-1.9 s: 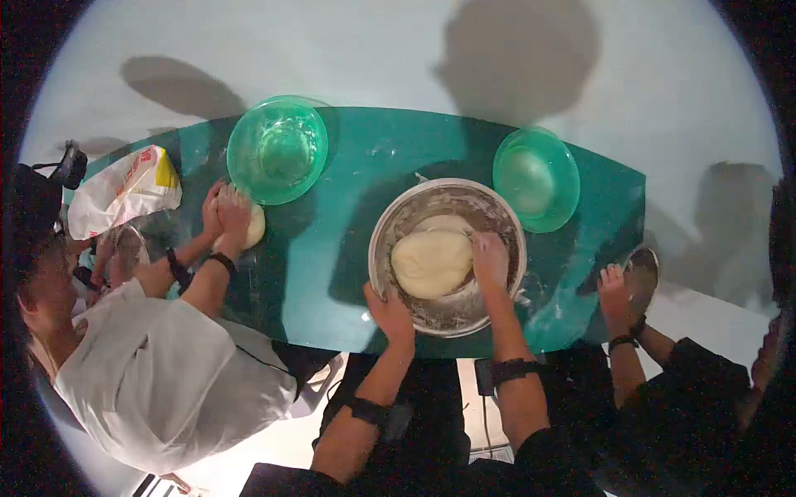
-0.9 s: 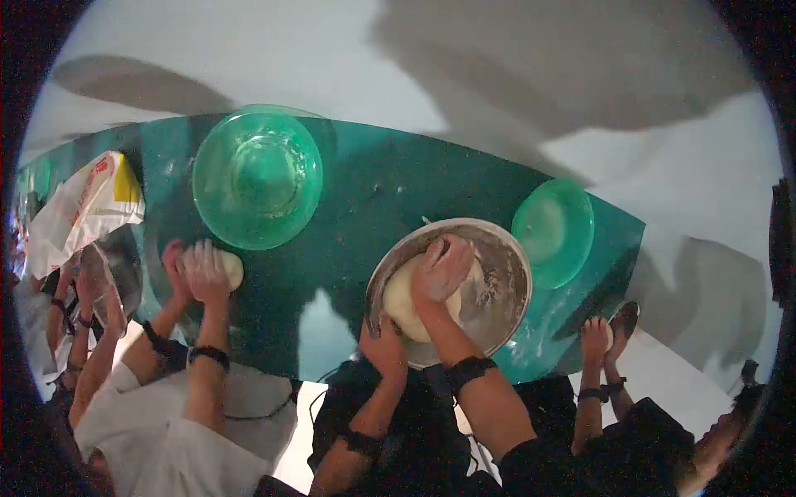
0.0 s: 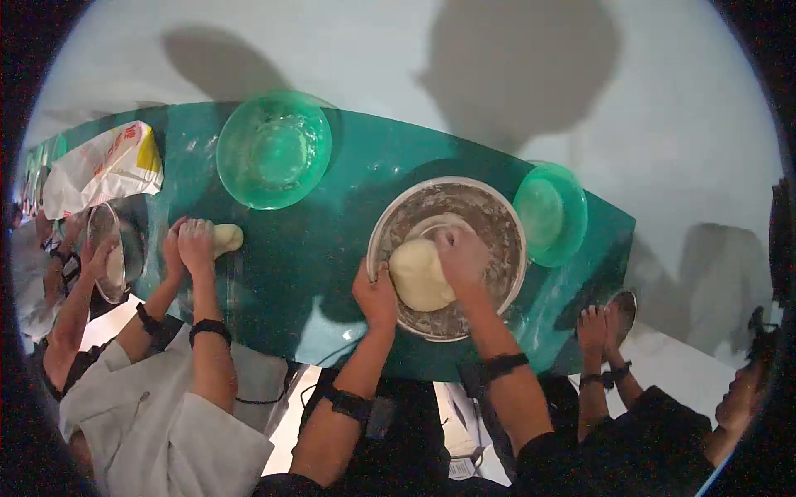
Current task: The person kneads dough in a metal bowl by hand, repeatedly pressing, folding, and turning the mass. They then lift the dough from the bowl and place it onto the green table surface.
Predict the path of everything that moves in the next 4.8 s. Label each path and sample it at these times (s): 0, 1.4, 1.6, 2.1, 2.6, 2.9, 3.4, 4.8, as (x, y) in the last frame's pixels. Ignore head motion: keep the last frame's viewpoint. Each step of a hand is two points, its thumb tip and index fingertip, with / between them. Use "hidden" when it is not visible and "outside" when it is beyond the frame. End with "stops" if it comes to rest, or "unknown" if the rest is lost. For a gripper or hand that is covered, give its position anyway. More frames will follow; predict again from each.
large metal bowl: (448, 258) (448, 258) (439, 281) (429, 292) (430, 286) (428, 281) (428, 286) (427, 290)
large ball of dough: (423, 273) (428, 256) (415, 282) (407, 304) (400, 286) (403, 270) (402, 281) (413, 289)
left hand: (383, 265)/(376, 257) (381, 263)/(366, 259) (375, 295)/(359, 290) (366, 277)/(359, 277) (363, 279)/(355, 278) (365, 279)/(354, 286) (365, 281)/(352, 276) (368, 303)/(358, 301)
right hand: (437, 235)/(445, 234) (431, 220)/(439, 211) (442, 231)/(435, 232) (437, 287)/(438, 280) (397, 250)/(415, 241) (417, 234)/(428, 227) (414, 244)/(419, 245) (464, 265)/(463, 263)

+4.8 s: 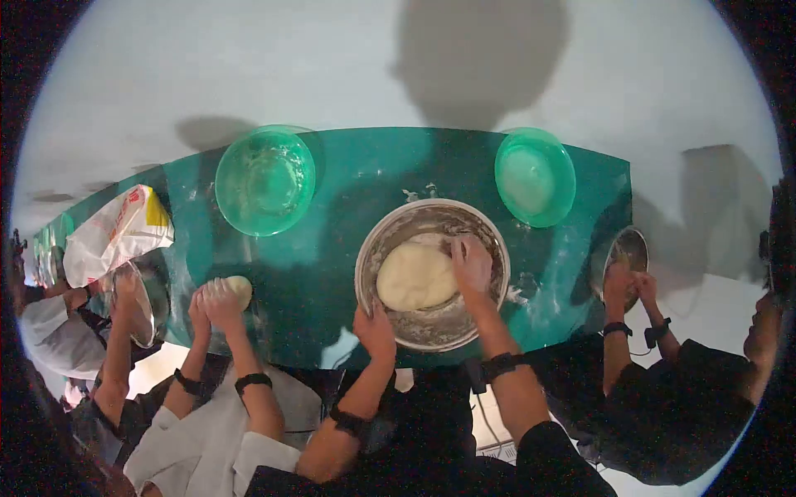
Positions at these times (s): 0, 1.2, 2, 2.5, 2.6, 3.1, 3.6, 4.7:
large metal bowl: (433, 275) (433, 272) (436, 273) (437, 269) (439, 268) (439, 265) (439, 264) (458, 286)
large ball of dough: (417, 276) (408, 261) (417, 283) (424, 296) (419, 293) (423, 280) (427, 264) (429, 292)
left hand: (379, 299)/(371, 299) (379, 265)/(374, 250) (376, 284)/(370, 279) (379, 285)/(373, 282) (380, 285)/(374, 282) (380, 283)/(370, 280) (375, 287)/(363, 282) (399, 278)/(393, 278)
right hand: (458, 242)/(458, 241) (402, 242)/(410, 230) (422, 252)/(421, 248) (414, 254)/(423, 268) (403, 254)/(415, 261) (403, 290)/(407, 275) (412, 228)/(419, 219) (421, 271)/(426, 270)

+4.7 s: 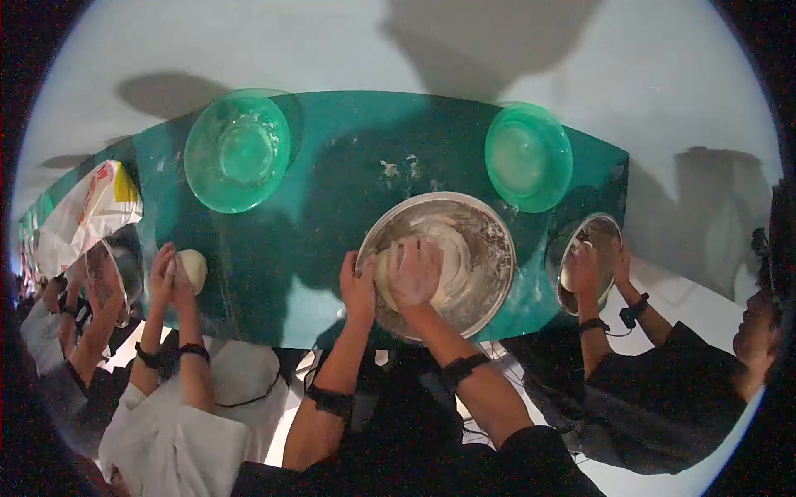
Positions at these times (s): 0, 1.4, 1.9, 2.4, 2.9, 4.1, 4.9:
large metal bowl: (437, 268) (437, 265) (420, 239) (406, 217) (405, 215) (404, 223) (407, 222)
large ball of dough: (404, 273) (402, 269) (392, 252) (410, 241) (377, 215) (422, 249) (414, 233)
left hand: (372, 257)/(366, 256) (367, 261)/(352, 254) (352, 243)/(340, 239) (336, 224)/(328, 217) (334, 223)/(328, 223) (336, 199)/(325, 177) (351, 188)/(341, 174)
right hand: (396, 250)/(402, 249) (417, 249)/(421, 236) (386, 251)/(402, 219) (417, 220)/(425, 205) (363, 220)/(362, 204) (412, 224)/(428, 209) (396, 195)/(403, 189)

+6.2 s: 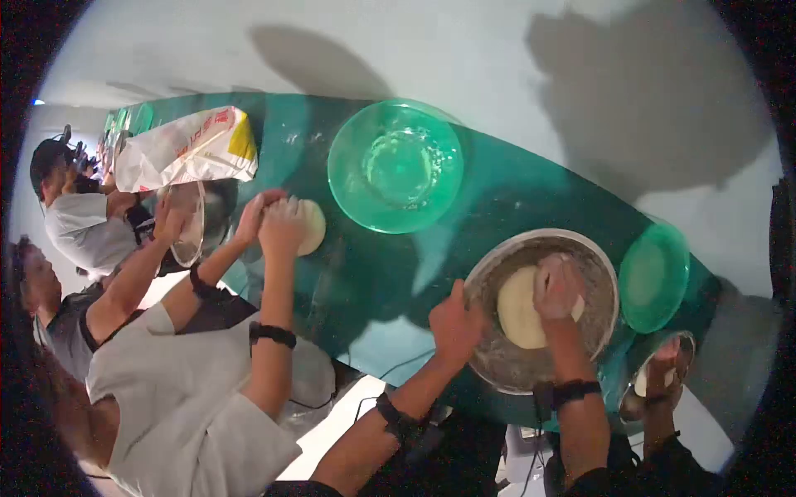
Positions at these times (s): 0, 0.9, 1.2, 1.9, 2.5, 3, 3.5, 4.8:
large metal bowl: (541, 311) (542, 322) (543, 320) (536, 338) (541, 331) (538, 347) (514, 367) (513, 366)
large ball of dough: (532, 306) (531, 351) (538, 310) (519, 366) (526, 336) (524, 338) (505, 360) (516, 357)
left hand: (476, 301)/(464, 284) (482, 302)/(465, 290) (483, 299)/(465, 292) (491, 299)/(486, 269) (490, 296)/(482, 276) (474, 320)/(465, 316) (473, 324)/(470, 304) (488, 312)/(486, 300)
right hand: (546, 268)/(547, 263) (508, 342)/(515, 334) (544, 254)/(549, 261) (524, 341)/(543, 342) (521, 316)/(523, 304) (548, 290)/(549, 290) (504, 341)/(523, 318) (531, 331)/(544, 324)

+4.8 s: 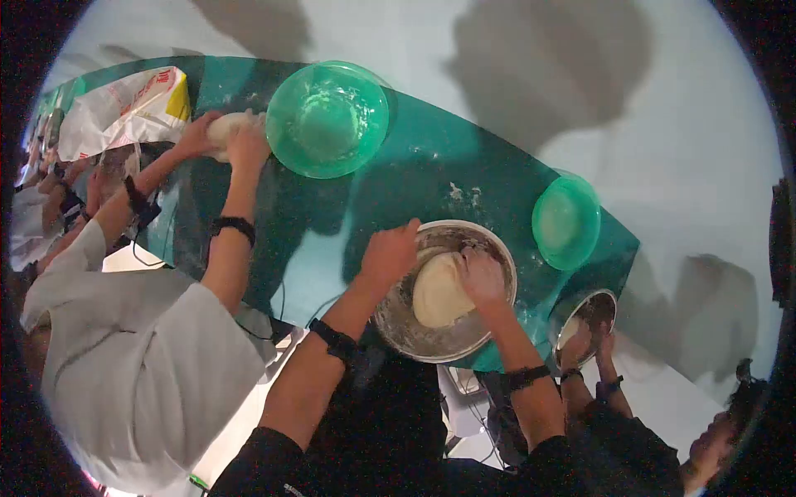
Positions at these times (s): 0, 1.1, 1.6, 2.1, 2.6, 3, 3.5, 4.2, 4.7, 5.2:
large metal bowl: (443, 292) (444, 292) (451, 286) (450, 278) (447, 282) (448, 284) (444, 276) (449, 283) (449, 278) (446, 294)
large ball of dough: (443, 290) (431, 290) (435, 300) (433, 278) (425, 288) (422, 293) (435, 284) (432, 299) (438, 290) (427, 294)
left hand: (413, 244)/(410, 234) (383, 267)/(372, 265) (410, 249)/(402, 239) (421, 232)/(414, 222) (422, 230)/(419, 214) (429, 234)/(424, 220) (425, 234)/(424, 222) (424, 233)/(425, 221) (425, 237)/(422, 224) (393, 273)/(378, 264)
right hand: (453, 263)/(465, 258) (413, 259)/(418, 245) (434, 280)/(447, 259) (422, 259)/(432, 252) (427, 270)/(434, 259) (425, 285)/(435, 274) (417, 268)/(421, 252) (417, 306)/(424, 288) (413, 286)/(415, 278) (425, 248)/(429, 253)

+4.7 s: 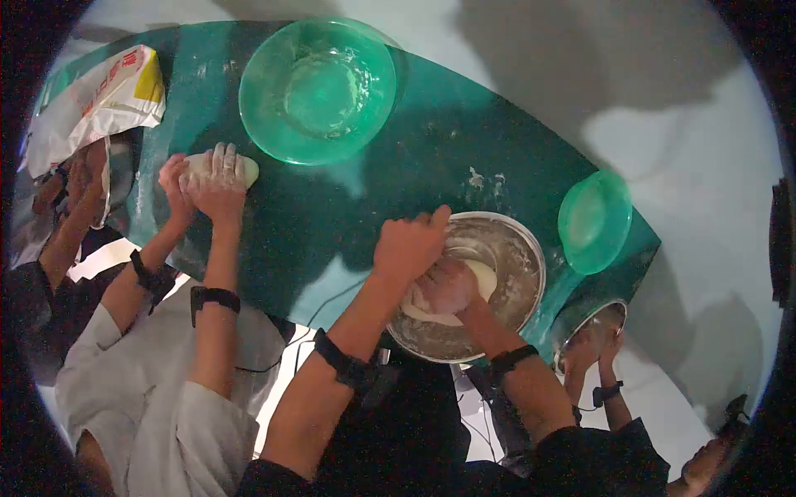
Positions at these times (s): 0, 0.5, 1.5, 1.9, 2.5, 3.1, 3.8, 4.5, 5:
large metal bowl: (464, 287) (459, 302) (468, 301) (469, 297) (467, 301) (465, 299) (476, 290) (478, 284) (479, 279)
large ball of dough: (449, 292) (437, 299) (463, 316) (459, 292) (457, 326) (464, 292) (459, 284) (443, 285) (460, 267)
left hand: (438, 236)/(435, 220) (398, 277)/(381, 264) (426, 256)/(418, 239) (428, 251)/(409, 251) (426, 257)/(425, 234) (427, 251)/(420, 239) (418, 259)/(412, 243) (416, 259)/(405, 242) (420, 254)/(406, 248)
right hand: (421, 286)/(423, 276) (438, 249)/(442, 252) (434, 338)/(429, 318) (438, 298)/(436, 281) (448, 329)/(454, 314) (422, 308)/(420, 296) (483, 248)/(487, 240) (432, 278)/(445, 275) (465, 216)/(476, 211)

